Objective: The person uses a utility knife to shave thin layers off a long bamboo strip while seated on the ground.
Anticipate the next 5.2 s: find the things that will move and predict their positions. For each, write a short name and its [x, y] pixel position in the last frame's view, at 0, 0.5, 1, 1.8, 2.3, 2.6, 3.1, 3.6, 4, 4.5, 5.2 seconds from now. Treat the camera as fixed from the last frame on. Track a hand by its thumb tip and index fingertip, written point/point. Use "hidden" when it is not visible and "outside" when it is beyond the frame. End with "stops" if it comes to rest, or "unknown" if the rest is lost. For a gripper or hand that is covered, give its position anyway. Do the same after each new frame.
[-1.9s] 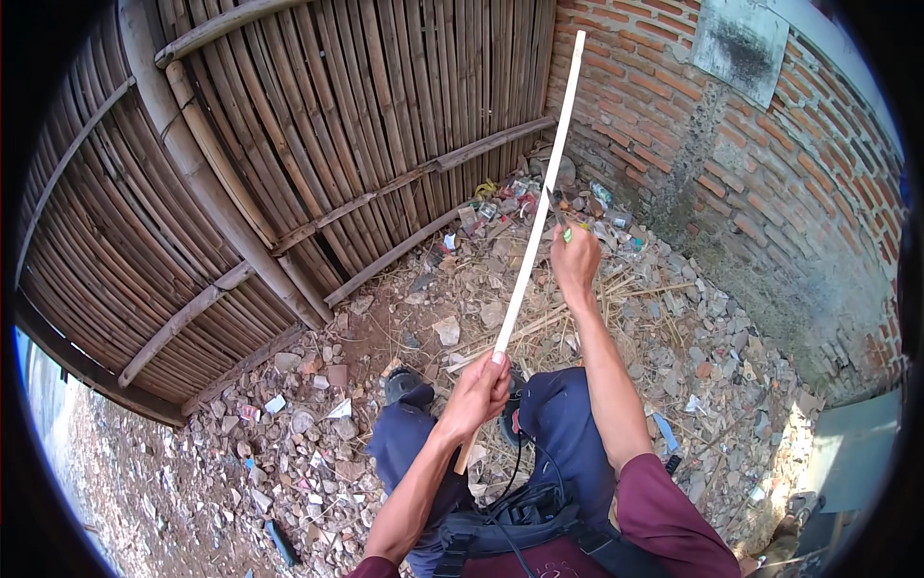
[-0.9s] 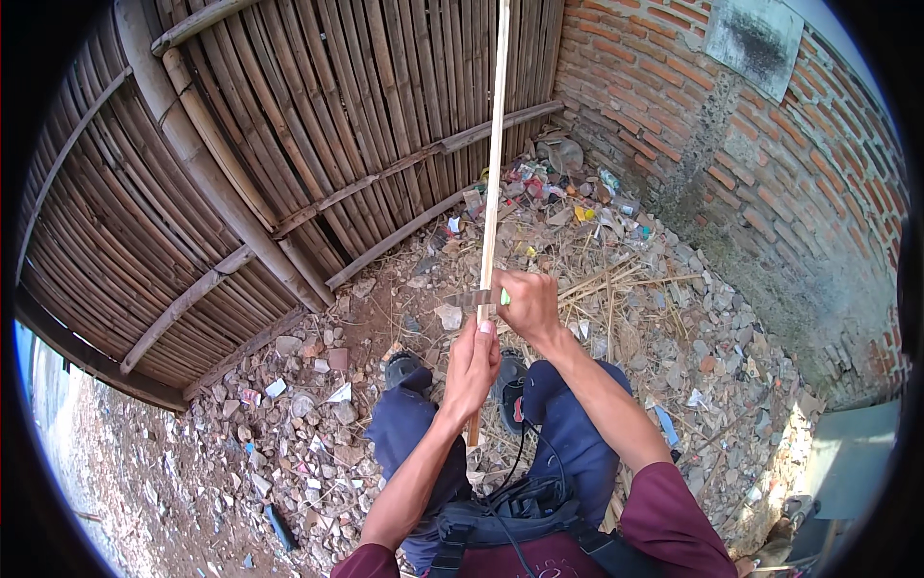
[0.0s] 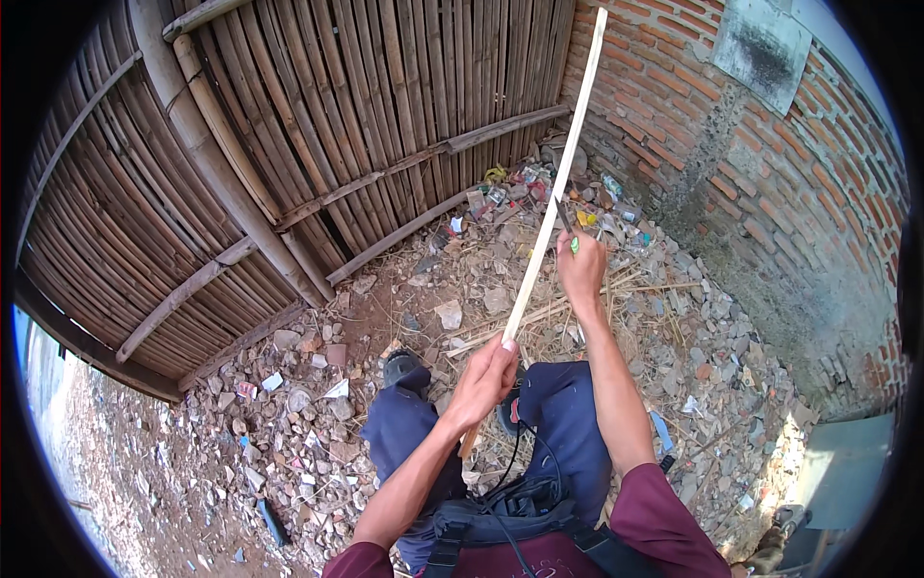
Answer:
long pale bamboo strip: [543, 238] [499, 238] [498, 238] [503, 232] [548, 249] [551, 284] [510, 308] [517, 277] [491, 241] [467, 268] [475, 243]
green-handled knife: [569, 233] [504, 305] [495, 312] [505, 296] [564, 222] [586, 219] [585, 228] [589, 206] [561, 153] [588, 268] [496, 281]
left hand: [511, 341]/[511, 362] [487, 325]/[491, 353] [480, 323]/[485, 353] [483, 323]/[489, 358] [508, 351]/[503, 384] [502, 395]/[492, 425] [450, 439]/[443, 464] [455, 413]/[456, 424] [482, 306]/[490, 321] [457, 293]/[482, 303] [474, 302]/[478, 326]
right hand: [563, 237]/[561, 227] [503, 297]/[498, 290] [491, 304]/[494, 298] [495, 284]/[500, 285] [555, 222]/[558, 212] [577, 218]/[579, 204] [574, 247]/[559, 242] [560, 206]/[540, 200] [531, 159]/[510, 160] [569, 272]/[559, 284] [508, 281]/[498, 272]

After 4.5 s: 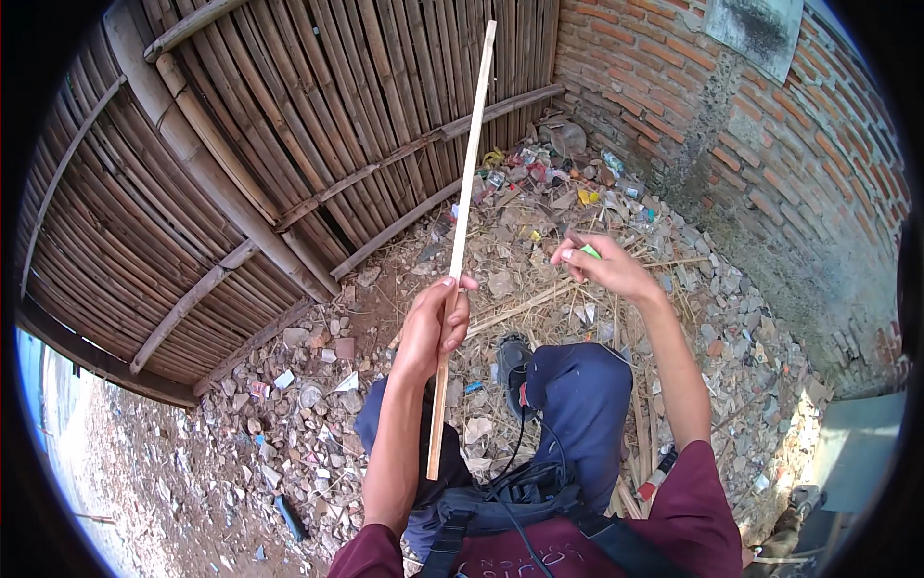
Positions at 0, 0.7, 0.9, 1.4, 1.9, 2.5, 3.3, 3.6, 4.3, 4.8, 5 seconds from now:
long pale bamboo strip: [458, 253] [463, 227] [469, 225] [482, 237] [510, 264] [448, 224] [498, 244] [490, 248] [507, 261] [495, 265] [486, 270]
green-handled knife: [585, 247] [489, 264] [488, 269] [494, 272] [536, 207] [511, 246] [500, 265] [491, 286] [519, 250] [511, 245] [504, 237]
left hand: [449, 279]/[476, 288] [466, 287]/[471, 311] [471, 289]/[473, 310] [486, 292]/[484, 313] [501, 339]/[495, 361] [450, 260]/[457, 278] [484, 297]/[490, 320] [474, 294]/[476, 328] [486, 318]/[484, 360] [467, 349]/[463, 388] [461, 359]/[455, 397]
right hand: [565, 252]/[555, 265] [501, 264]/[491, 255] [499, 270]/[487, 259] [488, 265]/[493, 262] [537, 201]/[532, 198] [513, 241]/[505, 241] [497, 253]/[499, 251] [484, 269]/[489, 269] [515, 231]/[515, 236] [508, 228]/[507, 232] [513, 220]/[508, 225]

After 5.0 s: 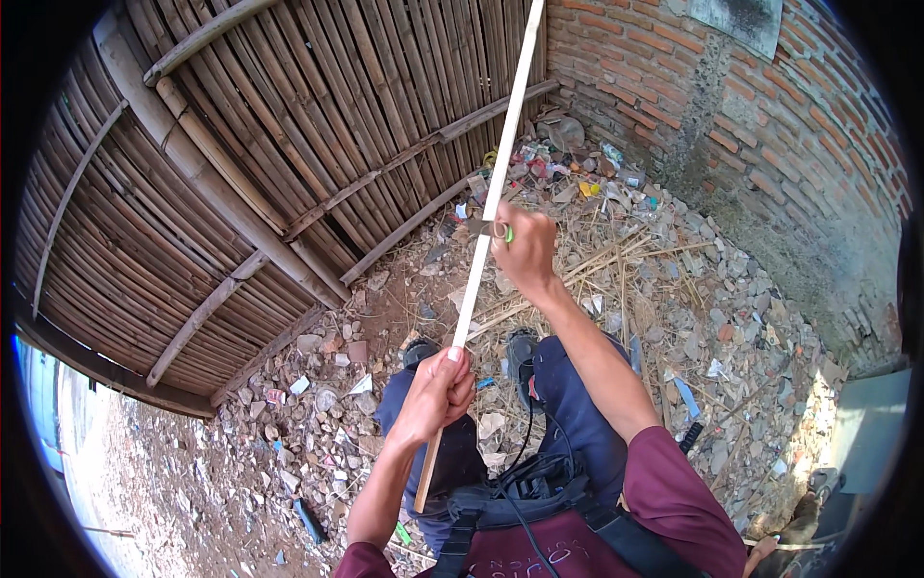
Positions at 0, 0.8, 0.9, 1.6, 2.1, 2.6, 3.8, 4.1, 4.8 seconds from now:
long pale bamboo strip: [479, 260] [470, 331] [474, 341] [428, 337] [497, 305] [511, 290] [501, 283] [510, 279] [515, 266]
green-handled knife: [498, 230] [541, 181] [556, 175] [608, 259] [581, 207] [593, 214] [495, 343] [510, 325] [512, 320]
left hand: [460, 346]/[457, 384] [426, 435]/[422, 464] [427, 445]/[422, 472] [396, 442]/[394, 467] [436, 412]/[438, 440] [469, 386]/[468, 370] [459, 384]/[480, 396] [463, 391]/[483, 394] [486, 364]/[499, 361]
right hand: [505, 213]/[500, 218] [545, 182]/[543, 175] [556, 175]/[554, 177] [588, 250]/[579, 257] [542, 211]/[523, 209] [546, 217]/[528, 216] [509, 363]/[513, 349] [520, 349]/[526, 339] [522, 321]/[516, 305]

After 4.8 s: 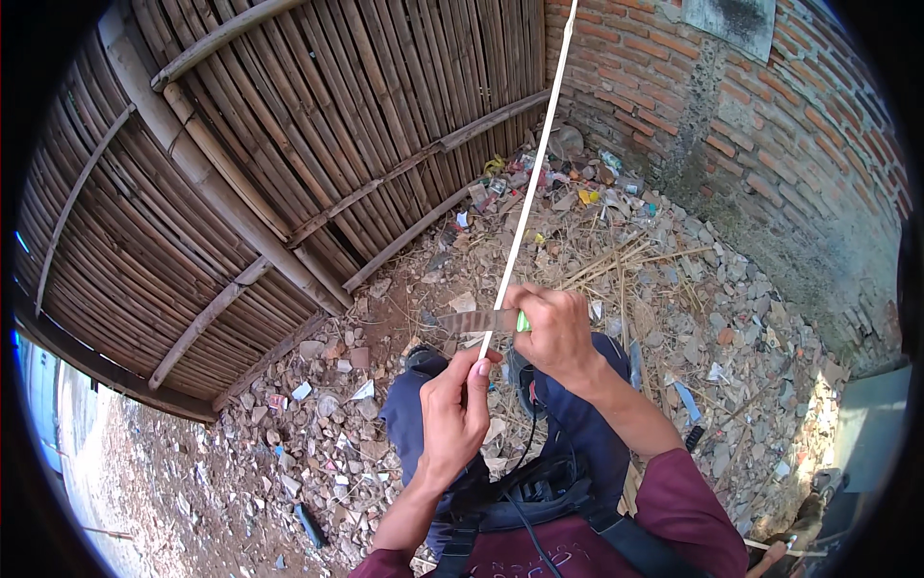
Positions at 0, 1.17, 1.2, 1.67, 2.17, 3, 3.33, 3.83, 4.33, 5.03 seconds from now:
long pale bamboo strip: [510, 267] [532, 295] [528, 296] [509, 327] [456, 317] [507, 281] [522, 279] [531, 280] [525, 316] [522, 328]
green-handled knife: [508, 321] [582, 185] [579, 183] [594, 121] [579, 224] [501, 341] [514, 336] [527, 320] [586, 193] [591, 163]
left hand: [483, 361]/[495, 359] [483, 416]/[489, 402] [481, 419]/[488, 405] [455, 442]/[461, 431] [429, 405]/[457, 409] [480, 375]/[489, 372] [493, 375]/[496, 368] [494, 384]/[500, 377] [483, 432]/[485, 423] [471, 443]/[477, 437]
right hand: [518, 321]/[511, 306] [579, 183]/[574, 172] [580, 177]/[577, 166] [589, 131]/[591, 137] [568, 247]/[571, 250] [504, 336]/[502, 326] [513, 322]/[516, 314] [524, 299]/[525, 292] [585, 190]/[576, 195] [584, 157]/[580, 157]

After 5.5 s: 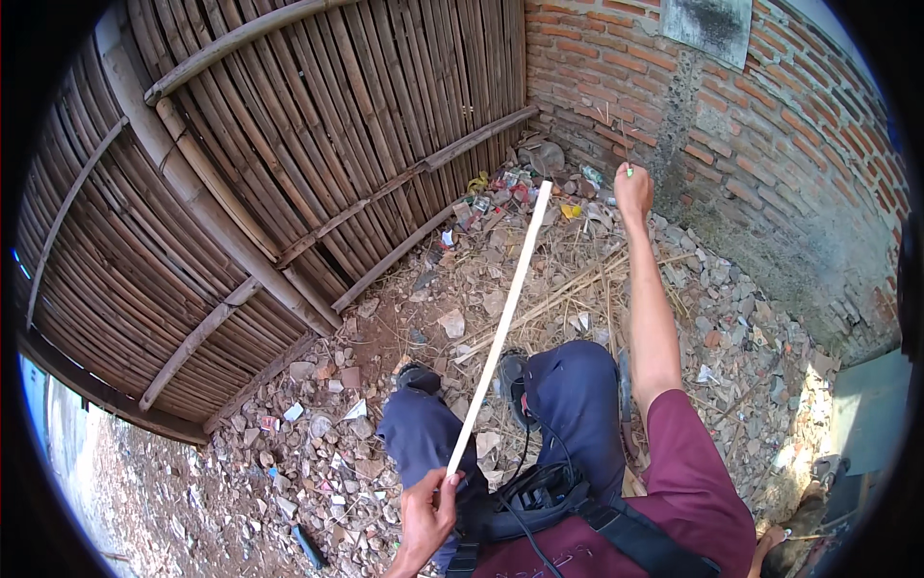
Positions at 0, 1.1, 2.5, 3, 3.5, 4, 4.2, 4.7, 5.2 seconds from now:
long pale bamboo strip: [488, 373] [404, 341] [498, 288] [510, 308] [505, 345] [492, 353] [481, 355] [512, 365] [446, 359]
green-handled knife: [628, 163] [504, 285] [502, 323] [539, 255] [560, 230] [554, 216] [539, 222] [588, 194] [599, 285]
left hand: [455, 474]/[460, 472] [395, 356]/[385, 349] [488, 362]/[480, 356] [487, 389]/[482, 383] [474, 450]/[468, 443] [460, 456]/[457, 450] [454, 453]/[450, 449] [469, 471]/[465, 466] [416, 444]/[436, 448]
right hand: [628, 165]/[625, 175] [487, 298]/[480, 281] [496, 309]/[497, 306] [524, 252]/[518, 253] [560, 219]/[556, 211] [550, 206]/[547, 213] [531, 233]/[526, 245] [574, 194]/[571, 198] [596, 294]/[595, 302]

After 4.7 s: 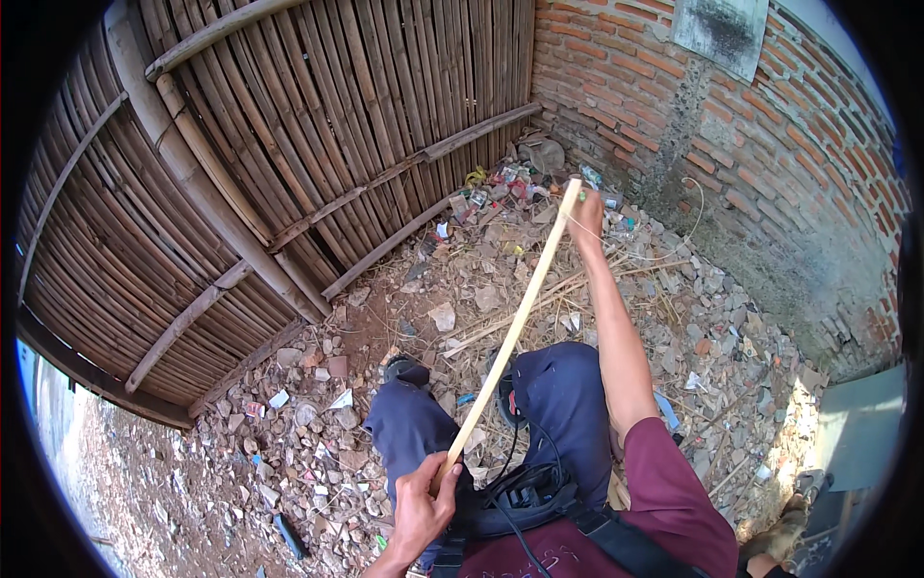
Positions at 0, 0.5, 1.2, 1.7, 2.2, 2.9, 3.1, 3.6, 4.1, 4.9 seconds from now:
long pale bamboo strip: [500, 364] [433, 356] [482, 295] [493, 288] [504, 288] [499, 294] [498, 316] [467, 320] [474, 307] [491, 296]
green-handled knife: [582, 195] [588, 287] [531, 313] [483, 362] [496, 350] [509, 322] [548, 250] [549, 268] [497, 342] [484, 371]
left hand: [453, 471]/[449, 465] [400, 441]/[420, 446] [440, 382]/[452, 402] [453, 387]/[465, 399] [460, 395]/[467, 410] [453, 414]/[458, 428] [452, 428]/[459, 444] [430, 423]/[437, 438] [435, 410]/[443, 430] [437, 418]/[443, 451]
right hand: [568, 195]/[564, 198] [585, 295]/[583, 303] [522, 306]/[522, 310] [478, 343]/[487, 336] [493, 324]/[496, 320] [509, 290]/[515, 293] [548, 246]/[545, 252] [538, 270]/[540, 254] [505, 356]/[509, 339] [494, 388]/[497, 376]

